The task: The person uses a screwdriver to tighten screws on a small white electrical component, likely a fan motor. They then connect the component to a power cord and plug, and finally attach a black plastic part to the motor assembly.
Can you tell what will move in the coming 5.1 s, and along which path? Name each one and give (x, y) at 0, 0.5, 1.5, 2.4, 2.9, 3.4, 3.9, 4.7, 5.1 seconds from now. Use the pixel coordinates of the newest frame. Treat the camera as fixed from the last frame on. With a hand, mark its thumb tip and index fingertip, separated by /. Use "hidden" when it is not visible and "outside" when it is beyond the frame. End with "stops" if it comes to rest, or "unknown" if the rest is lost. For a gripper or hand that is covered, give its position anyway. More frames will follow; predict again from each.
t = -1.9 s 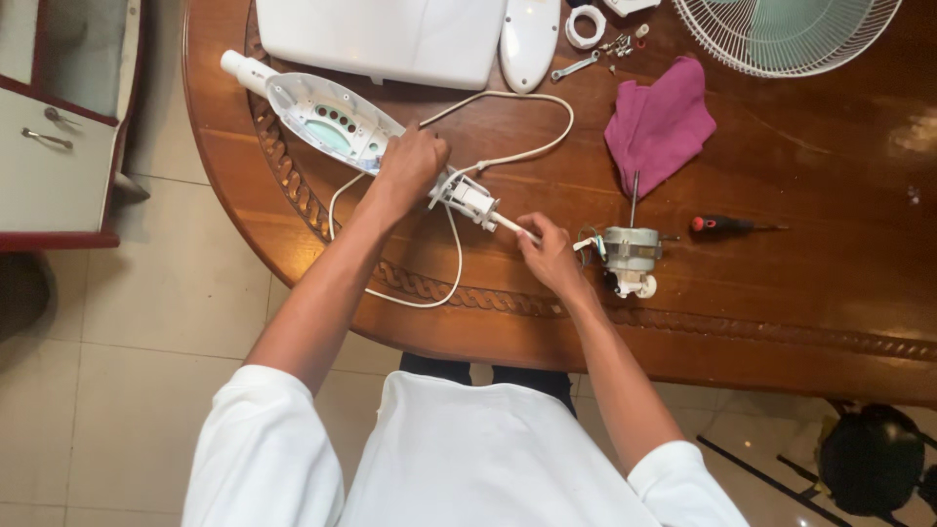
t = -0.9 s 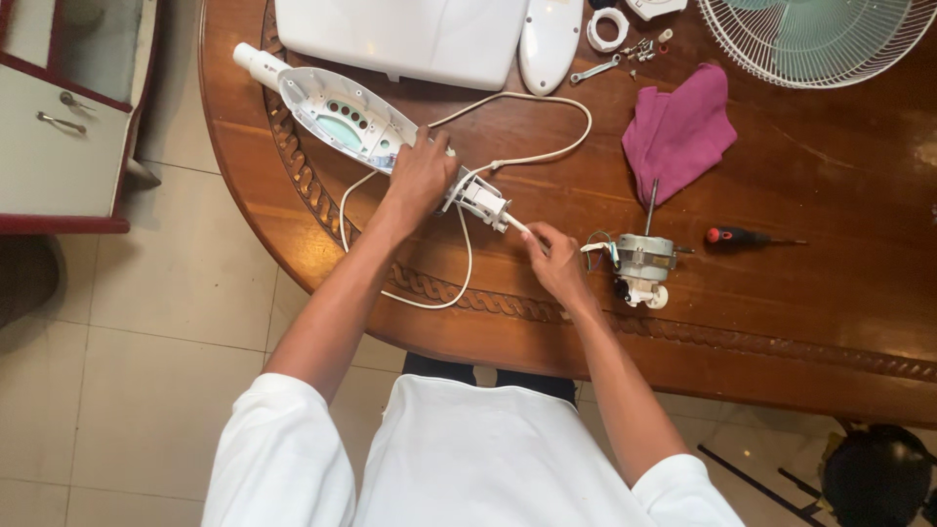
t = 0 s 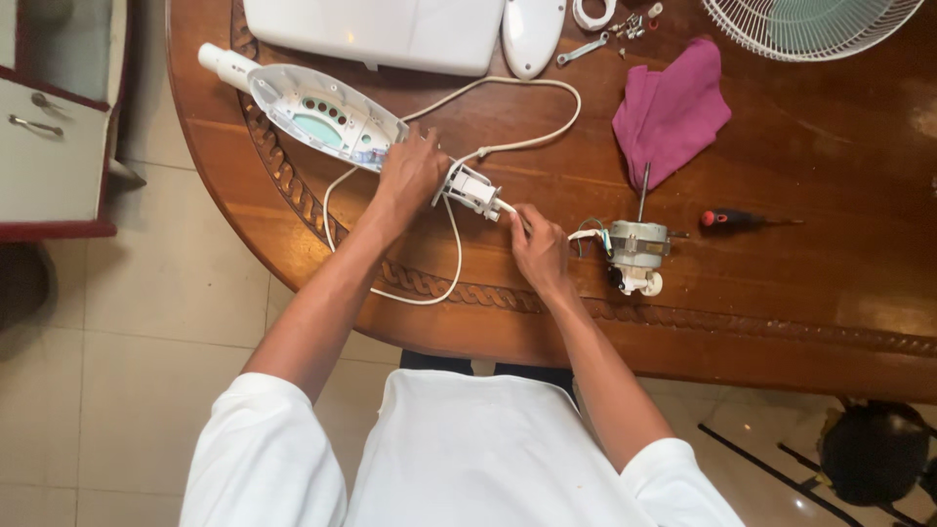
metal fan motor with white gearbox: (638, 249) (638, 249) (635, 245) (638, 244) (634, 241) (622, 241) (620, 239) (615, 241) (633, 254)
left hand: (438, 155)/(430, 151) (426, 159)/(426, 163) (430, 160)/(424, 150) (443, 160)/(430, 151) (427, 157)/(412, 136) (423, 165)/(444, 151) (412, 142)/(414, 133) (421, 142)/(407, 134) (435, 159)/(425, 126)
right hand: (513, 213)/(515, 208) (507, 214)/(514, 212) (505, 216)/(507, 214) (511, 214)/(514, 214) (520, 215)/(526, 216) (505, 211)/(511, 211) (509, 215)/(511, 208) (535, 226)/(543, 203) (654, 279)/(651, 270)

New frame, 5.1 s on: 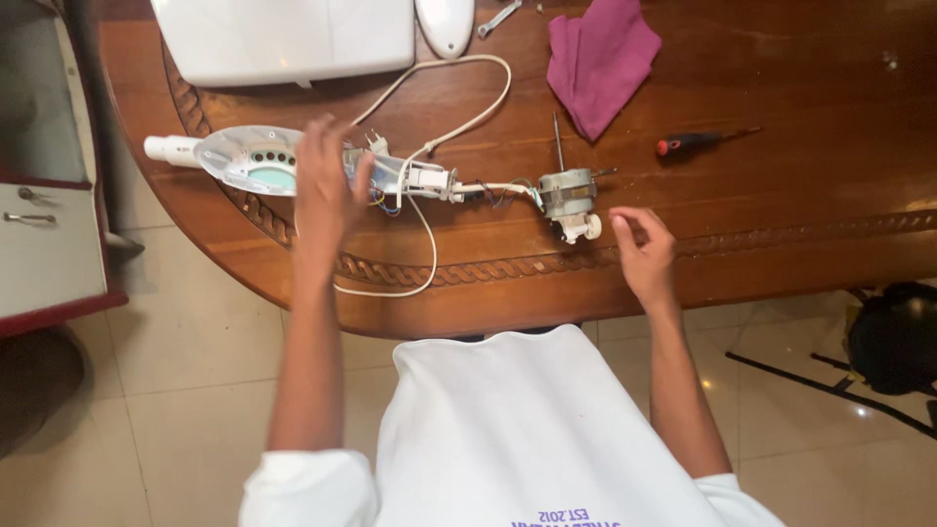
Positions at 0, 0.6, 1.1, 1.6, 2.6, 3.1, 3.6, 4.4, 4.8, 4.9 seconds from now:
white fan control housing: (290, 165) (322, 183) (314, 175) (285, 152) stops
small black capacitor: hidden hidden hidden hidden (481, 206) (477, 208) (473, 214) (463, 247) (462, 242) (460, 240)
left hand: (372, 159)/(352, 130) (497, 209)/(501, 197) (471, 180)/(482, 182) (477, 186)/(482, 177) (496, 215)/(488, 196) (498, 211)/(495, 201) (499, 222)/(488, 203) (480, 221)/(473, 212) (463, 212)/(466, 205) (463, 202)/(458, 188)
right hand: (617, 219)/(614, 210) (627, 213)/(623, 206) (625, 210)/(620, 202) (616, 216)/(611, 208) (562, 260)/(558, 256) (561, 289)/(556, 285) (536, 330)/(533, 326) (447, 251)/(475, 231) (449, 241)/(474, 228) (447, 241)/(469, 229)

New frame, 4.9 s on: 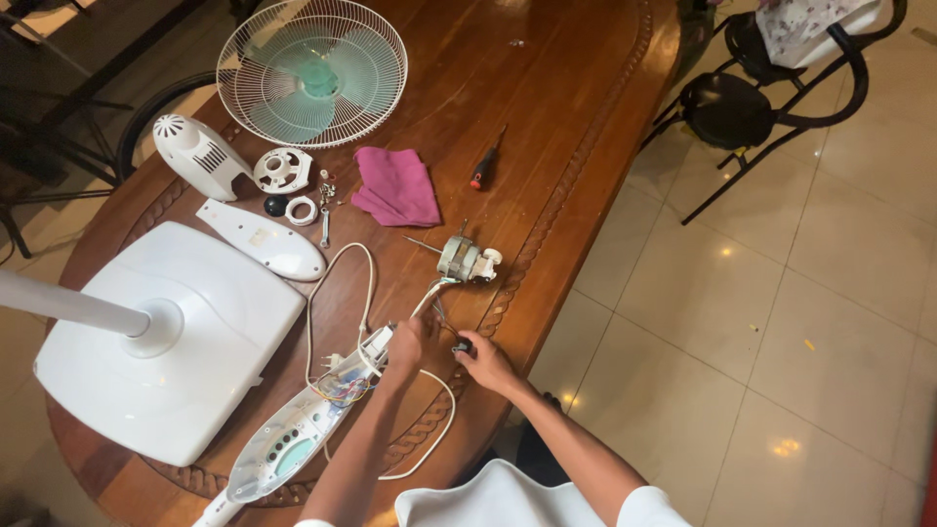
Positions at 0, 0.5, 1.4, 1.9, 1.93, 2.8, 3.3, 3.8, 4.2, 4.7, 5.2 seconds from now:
white fan control housing: (303, 427) (297, 433) (297, 429) (300, 424) (300, 422) (310, 406) stops
small black capacitor: (463, 346) (462, 345) (457, 340) (445, 320) (445, 319) (425, 304) (415, 296) (407, 282) (454, 323) (492, 341) (497, 317)
left hand: (438, 323)/(428, 320) (418, 293)/(417, 285) (435, 300)/(418, 292) (433, 302)/(417, 299) (434, 303)/(417, 299) (431, 298)/(425, 301) (423, 301)/(415, 288) (417, 288)/(405, 271) (461, 331)/(453, 315) (471, 349)/(468, 333) (463, 279)/(463, 272)
right hand: (456, 354)/(460, 334) (454, 354)/(458, 335) (448, 349)/(454, 331) (430, 315)/(449, 300) (429, 314)/(448, 301) (432, 299)/(422, 299) (422, 299)/(415, 295) (460, 328)/(454, 321) (492, 335)/(479, 333) (483, 345)/(486, 334) (488, 323)/(493, 308)

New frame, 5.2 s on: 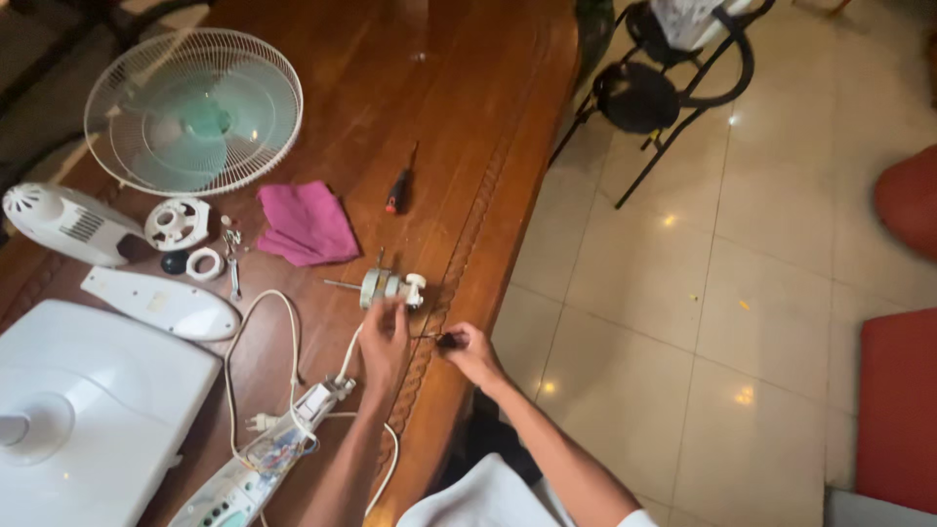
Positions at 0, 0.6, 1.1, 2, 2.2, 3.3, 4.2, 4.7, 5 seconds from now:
metal fan motor with white gearbox: (387, 290) (381, 297) (378, 295) (394, 298) (401, 301) (392, 322) (371, 314) stops
small black capacitor: (448, 341) (458, 339) (461, 335) (449, 327) (452, 321) (406, 349) (380, 337) (378, 325) (380, 328)
left hand: (401, 311)/(401, 304) (417, 299)/(404, 278) (419, 308)/(388, 273) (419, 312)/(390, 285) (424, 314)/(399, 285) (405, 325)/(398, 296) (375, 309)/(369, 282) (382, 338)/(372, 309) (380, 342)/(377, 323)
right hand: (439, 348)/(443, 332) (446, 340)/(448, 345) (451, 351)/(452, 341) (450, 339)/(445, 321) (446, 331)/(447, 315) (413, 365)/(407, 342) (382, 352)/(378, 320) (393, 336)/(388, 311) (391, 350)/(390, 297)

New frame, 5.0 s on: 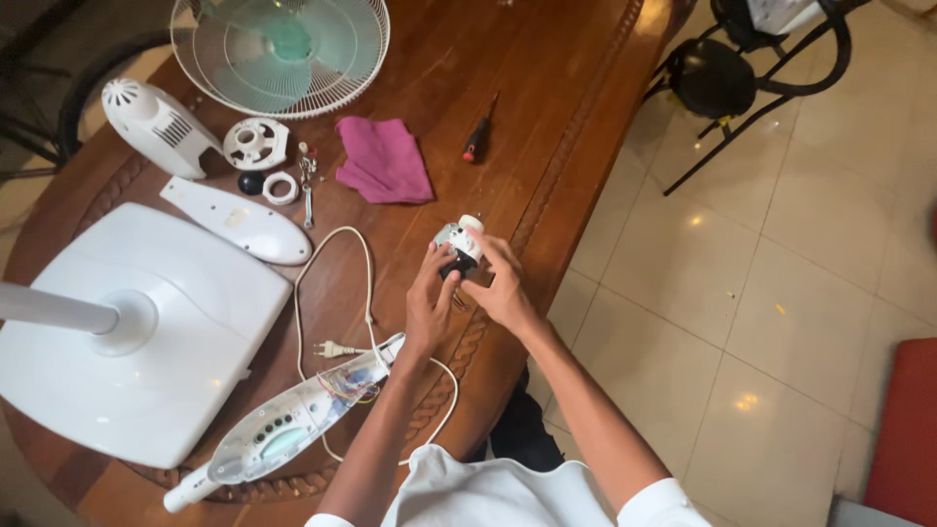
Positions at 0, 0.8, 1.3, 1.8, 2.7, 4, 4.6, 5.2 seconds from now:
metal fan motor with white gearbox: (460, 243) (463, 251) (459, 239) (452, 231) (425, 248) (437, 253) stops
small black capacitor: (457, 265) (427, 251) (419, 255) (420, 267) (388, 236) (403, 249) (387, 266) (426, 264)
left hand: (455, 278)/(454, 260) (418, 254)/(423, 243) (397, 238)/(425, 250) (405, 266)/(424, 252) (396, 237)/(391, 235) (398, 226)/(412, 249) (392, 266)/(387, 257) (443, 272)/(427, 244)
right hand: (465, 288)/(472, 234) (472, 262)/(474, 217) (468, 247)/(470, 214) (463, 244)/(455, 211) (429, 257)/(417, 228) (444, 276)/(442, 235) (447, 277)/(438, 230) (458, 278)/(448, 231)

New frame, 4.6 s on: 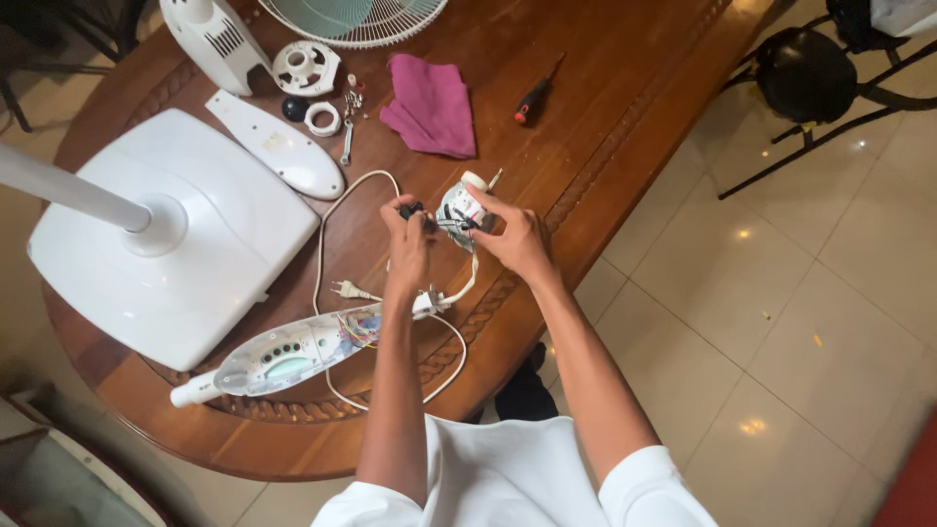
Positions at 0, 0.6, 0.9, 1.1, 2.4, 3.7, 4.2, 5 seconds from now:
metal fan motor with white gearbox: (464, 211) (469, 211) (476, 211) (472, 214) (500, 198) (508, 193) (488, 196) (484, 191)
small black capacitor: (408, 211) (450, 216) (467, 221) (479, 220) (512, 204) (517, 203) (495, 208) (499, 203)
left hand: (414, 212)/(410, 202) (466, 227)/(454, 194) (475, 238)/(461, 197) (490, 241)/(474, 200) (518, 219)/(504, 182) (526, 216)/(509, 182) (503, 221)/(482, 190) (507, 218)/(484, 185)
right hand: (469, 233)/(469, 182) (480, 236)/(479, 185) (485, 237)/(490, 189) (494, 243)/(483, 194) (524, 240)/(513, 175) (534, 178)/(516, 157) (523, 169)/(513, 164) (431, 97)/(423, 87)

